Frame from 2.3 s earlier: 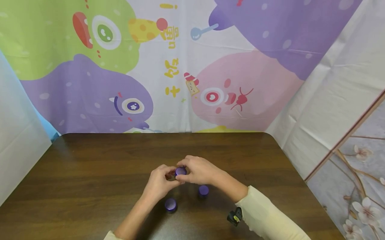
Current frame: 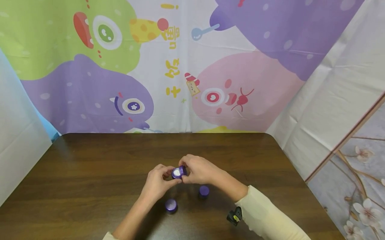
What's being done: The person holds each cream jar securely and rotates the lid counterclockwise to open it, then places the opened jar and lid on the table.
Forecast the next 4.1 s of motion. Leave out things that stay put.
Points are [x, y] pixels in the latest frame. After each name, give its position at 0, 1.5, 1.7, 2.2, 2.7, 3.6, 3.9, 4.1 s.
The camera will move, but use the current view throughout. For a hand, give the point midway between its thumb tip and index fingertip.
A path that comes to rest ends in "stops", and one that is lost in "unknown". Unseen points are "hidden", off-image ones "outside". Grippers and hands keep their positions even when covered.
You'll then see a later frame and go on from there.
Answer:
small purple cream jar: [176, 174] [169, 176] [169, 176] stops
round purple jar lid: [182, 171] [182, 174] [181, 175] [179, 177] stops
left hand: [177, 173] [169, 175] [169, 176] stops

